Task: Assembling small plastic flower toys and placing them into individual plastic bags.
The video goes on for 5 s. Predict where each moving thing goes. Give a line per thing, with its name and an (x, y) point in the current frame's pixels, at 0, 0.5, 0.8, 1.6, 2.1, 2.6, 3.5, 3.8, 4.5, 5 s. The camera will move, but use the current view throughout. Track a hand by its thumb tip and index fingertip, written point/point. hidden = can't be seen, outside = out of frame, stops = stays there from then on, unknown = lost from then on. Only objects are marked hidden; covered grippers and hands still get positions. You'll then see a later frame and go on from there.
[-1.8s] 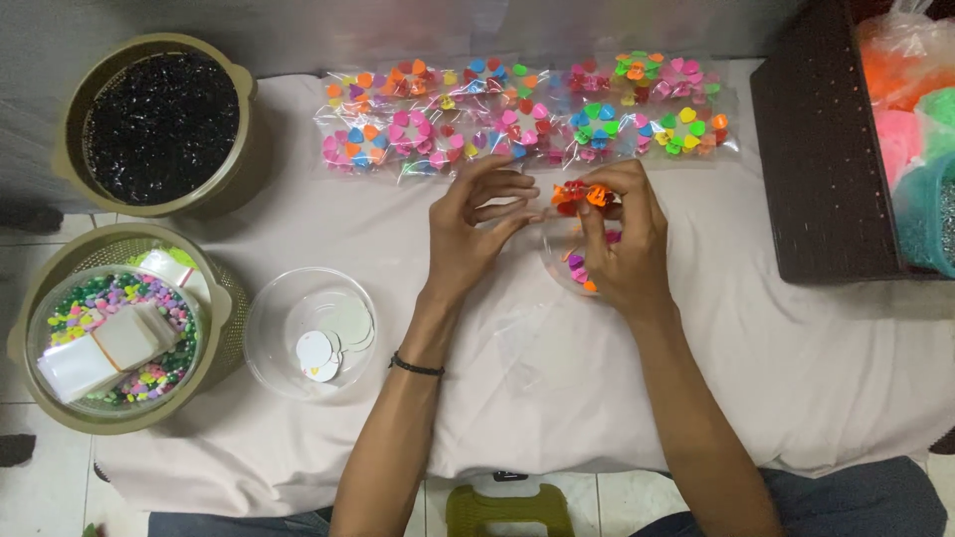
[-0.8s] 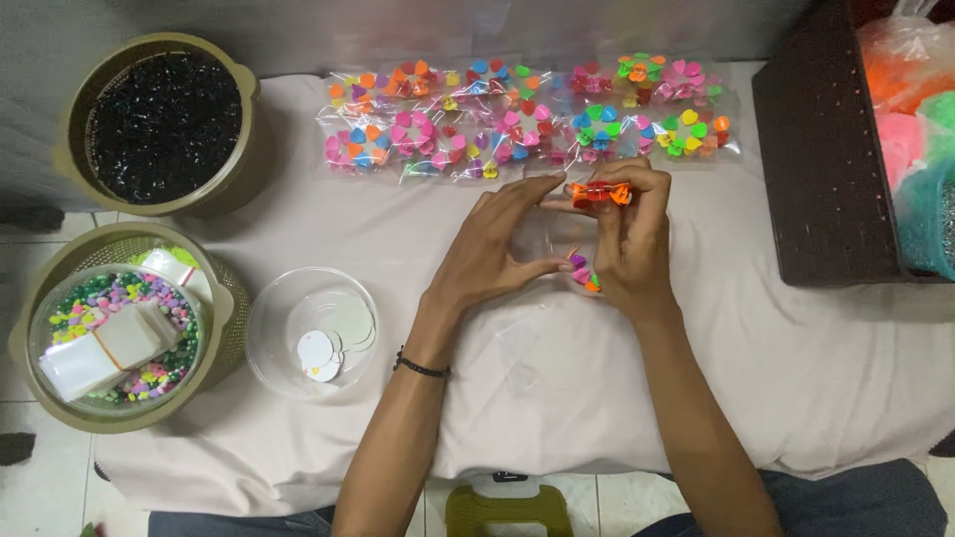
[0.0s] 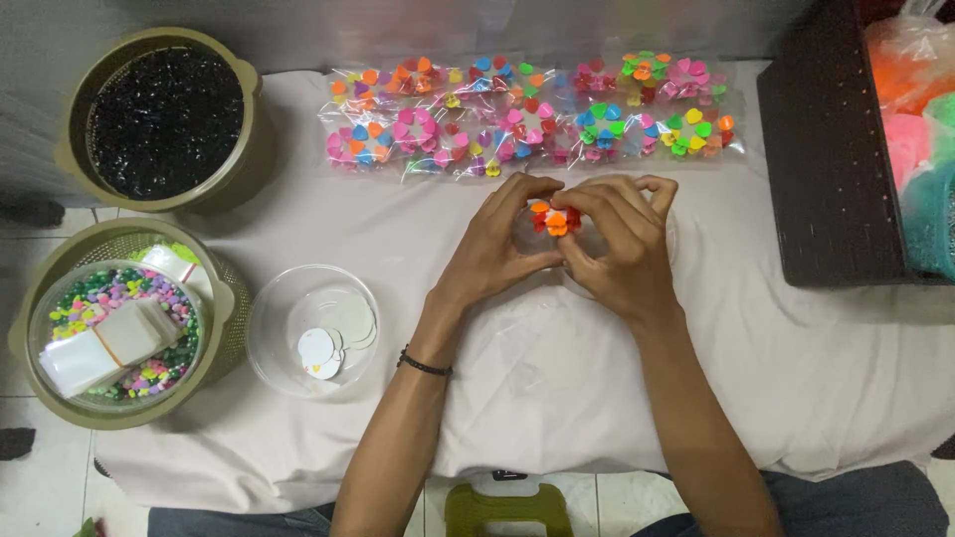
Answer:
orange and red plastic flower: (555, 219) (558, 216) (553, 202) (530, 206) (550, 187) (534, 203) (533, 209) (525, 206) (544, 213) (549, 202)
small clear plastic bag: (543, 231) (543, 228) (544, 220) (533, 219) (544, 204) (535, 209) (535, 208) (530, 205) (543, 209) (549, 196)
left hand: (578, 262)/(564, 185) (552, 232)/(554, 184) (551, 219)/(558, 180) (553, 217)/(560, 170) (532, 203)/(535, 175) (533, 197)/(539, 175) (545, 211)/(529, 166) (542, 204)/(527, 184) (522, 194)/(517, 190) (510, 174)/(516, 158)
right hand: (561, 217)/(549, 203) (570, 223)/(551, 203) (573, 207)/(567, 178) (549, 224)/(550, 209) (566, 201)/(574, 180) (542, 224)/(549, 200) (559, 208)/(596, 147) (560, 204)/(566, 192) (563, 196)/(573, 187) (582, 180)/(582, 173)

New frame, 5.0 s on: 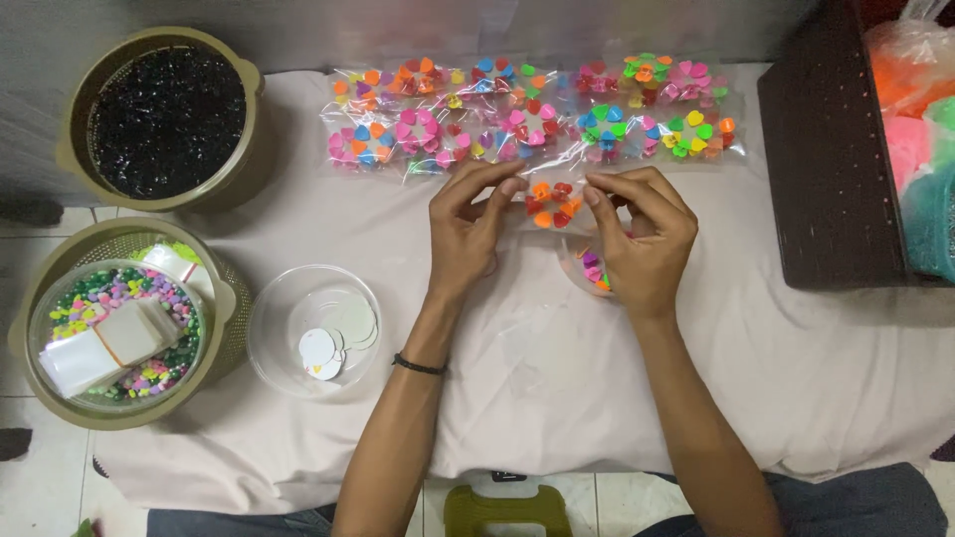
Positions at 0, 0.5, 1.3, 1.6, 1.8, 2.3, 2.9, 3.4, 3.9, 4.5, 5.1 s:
orange and red plastic flower: (552, 204) (553, 210) (551, 201) (554, 210) (548, 214) (546, 222) (553, 233) (546, 228) (539, 221) (551, 245) (538, 235)
small clear plastic bag: (552, 198) (552, 204) (550, 200) (551, 210) (547, 215) (544, 223) (550, 233) (546, 230) (542, 223) (550, 244) (540, 235)
left hand: (513, 177)/(520, 160) (528, 197)/(523, 172) (525, 191)/(526, 182) (541, 205)/(536, 193) (545, 210)/(538, 198) (539, 209)/(534, 200) (551, 220)/(547, 207) (536, 202)/(536, 202) (521, 191)/(523, 194) (548, 214)/(551, 219) (527, 201)/(528, 205)
right hand: (585, 183)/(585, 176) (574, 196)/(578, 182) (573, 194)/(577, 194) (553, 209)/(559, 189) (550, 211)/(551, 201) (549, 213)/(549, 204) (552, 214)/(549, 210) (557, 206)/(556, 210) (578, 193)/(583, 202) (554, 212)/(562, 215) (553, 210)/(564, 216)

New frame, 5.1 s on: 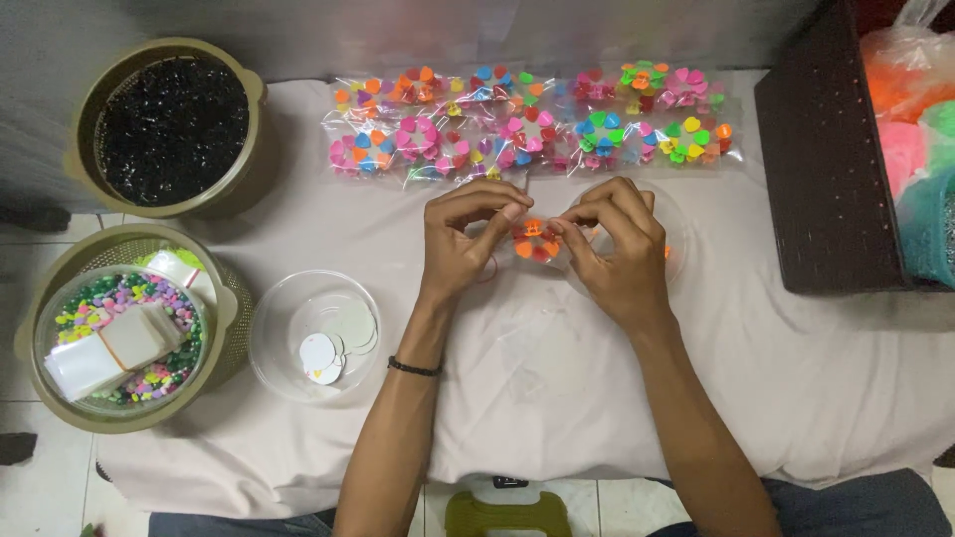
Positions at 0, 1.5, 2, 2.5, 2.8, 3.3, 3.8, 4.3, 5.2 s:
orange and red plastic flower: (536, 240) (536, 215) (599, 114) (566, 80) stops
small clear plastic bag: (537, 240) (535, 215) (594, 111) (565, 77) stops
left hand: (524, 207)/(526, 210) (501, 191)/(511, 183) (493, 185)/(511, 161) (494, 189)/(511, 165) (491, 187)/(516, 165) (497, 191)/(520, 171) (505, 198)/(522, 173) (551, 355)/(563, 323) (550, 339)/(564, 315)
right hand: (551, 216)/(562, 222) (542, 228)/(557, 209) (607, 119)/(625, 110) (569, 65)/(601, 42) (575, 73)/(587, 56) (567, 81)/(572, 82) (654, 200)/(648, 192) (675, 267)/(704, 241) (723, 311)/(738, 297)

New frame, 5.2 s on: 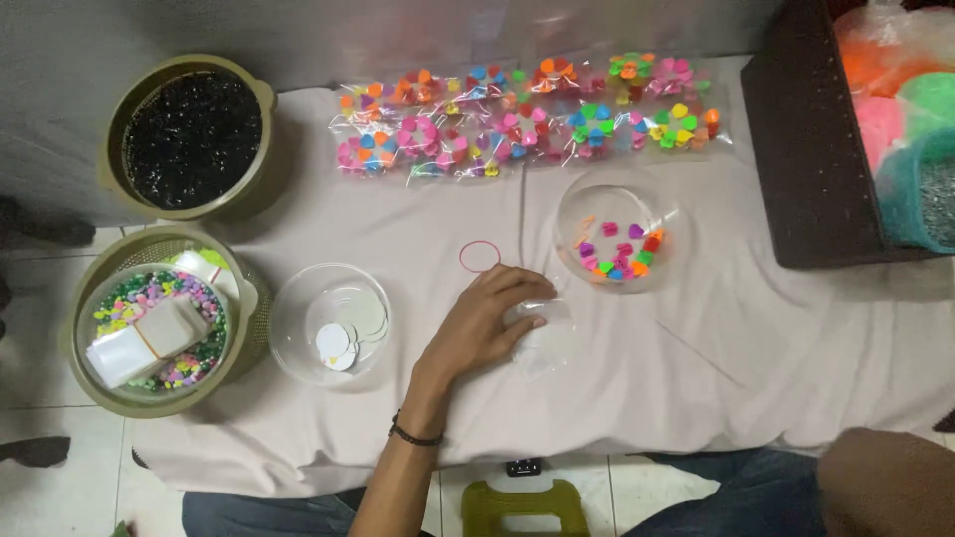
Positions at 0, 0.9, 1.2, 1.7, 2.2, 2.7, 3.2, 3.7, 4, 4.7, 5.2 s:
small clear plastic bag: (543, 334) (516, 349) (493, 252) (495, 196) (501, 186) (520, 209) (477, 246) stops
pink plastic petal clip: hidden hidden hidden hidden hidden (607, 218) (588, 197) (605, 189) (603, 188) (590, 225) (587, 230)
left hand: (542, 320)/(555, 297) (521, 354)/(527, 337) (489, 236)/(499, 222) (492, 190)/(486, 154) (530, 183)/(495, 142) (537, 192)/(507, 140) (486, 264)/(451, 197) (368, 325)/(358, 302) (326, 308)/(328, 325) (501, 201)/(509, 191) (496, 184)/(509, 189)
right hand: (711, 288)/(724, 274) (789, 331)/(798, 321) (778, 329)/(785, 319) (829, 262)/(839, 243) (740, 216)/(745, 195) (613, 228)/(603, 213) (590, 205)/(589, 193) (596, 195)/(594, 180) (598, 190)/(593, 176) (598, 241)/(602, 229) (605, 246)/(590, 227)

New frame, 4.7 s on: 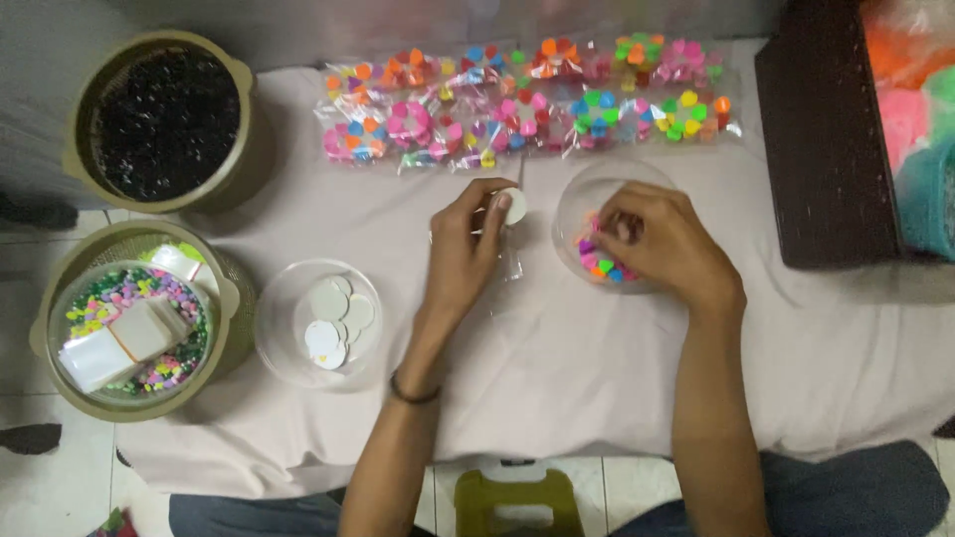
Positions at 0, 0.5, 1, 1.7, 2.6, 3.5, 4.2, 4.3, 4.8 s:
round white card disc: (510, 206) (511, 199) (541, 190) (551, 200) (540, 191) (546, 191) stops
pink plastic petal clip: (594, 222) (590, 227) (592, 176) (567, 191) (549, 199) (551, 206) (559, 198) (560, 200) (561, 206)
pink plastic petal clip: hidden hidden hidden hidden (634, 230) (606, 184) (596, 199) stops
left hand: (501, 197)/(510, 186) (497, 179)/(510, 184) (535, 197)/(538, 178) (542, 208)/(546, 198) (533, 191)/(532, 189) (540, 195)/(533, 175) (542, 198)/(533, 165) (544, 200)/(538, 167) (544, 202)/(541, 168)
right hand: (601, 239)/(606, 226) (609, 244)/(593, 223) (586, 187)/(598, 177) (567, 195)/(571, 193) (629, 246)/(619, 236) (590, 188)/(601, 167) (565, 197)/(568, 190) (565, 197)/(569, 183) (566, 202)/(583, 193)

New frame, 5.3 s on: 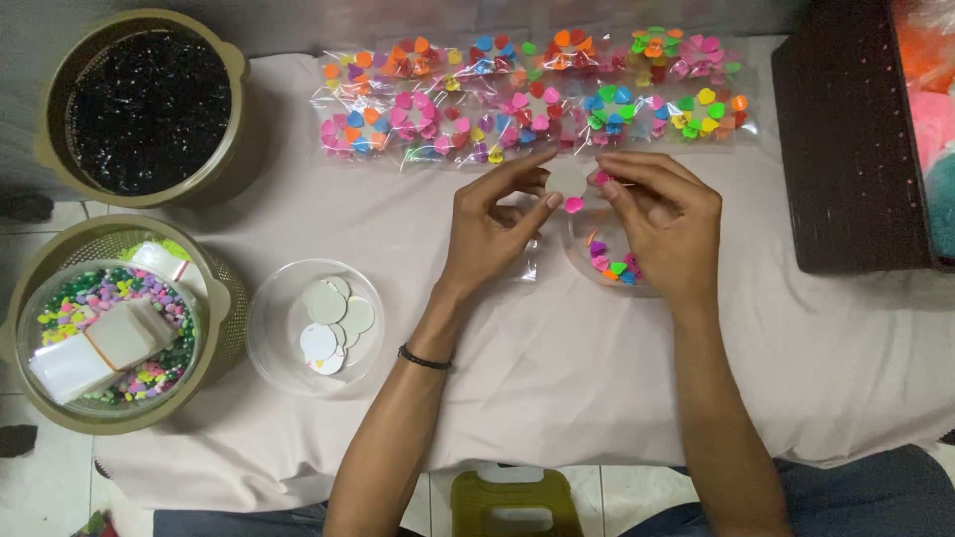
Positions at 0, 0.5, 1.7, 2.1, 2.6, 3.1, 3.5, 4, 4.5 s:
pink plastic petal clip: (573, 204) (564, 210) (579, 210) (577, 211) (563, 213) (564, 213) (558, 215) (544, 215) (552, 214)
pink plastic petal clip: (601, 178) (605, 189) (591, 183) (590, 184) (587, 189) (588, 197) (586, 199) (574, 212) (582, 217)
left hand: (559, 196)/(553, 151) (558, 194)/(559, 168) (562, 203)/(562, 176) (563, 201)/(564, 173) (555, 193)/(563, 172) (559, 195)/(568, 172) (556, 194)/(565, 173) (547, 189)/(561, 175) (558, 195)/(560, 180)
right hand: (601, 180)/(600, 165) (586, 191)/(607, 186) (594, 186)/(594, 183) (595, 184)/(594, 181) (590, 193)/(592, 181) (589, 190)/(594, 180) (587, 193)/(591, 185) (658, 257)/(657, 241) (617, 253)/(608, 245)

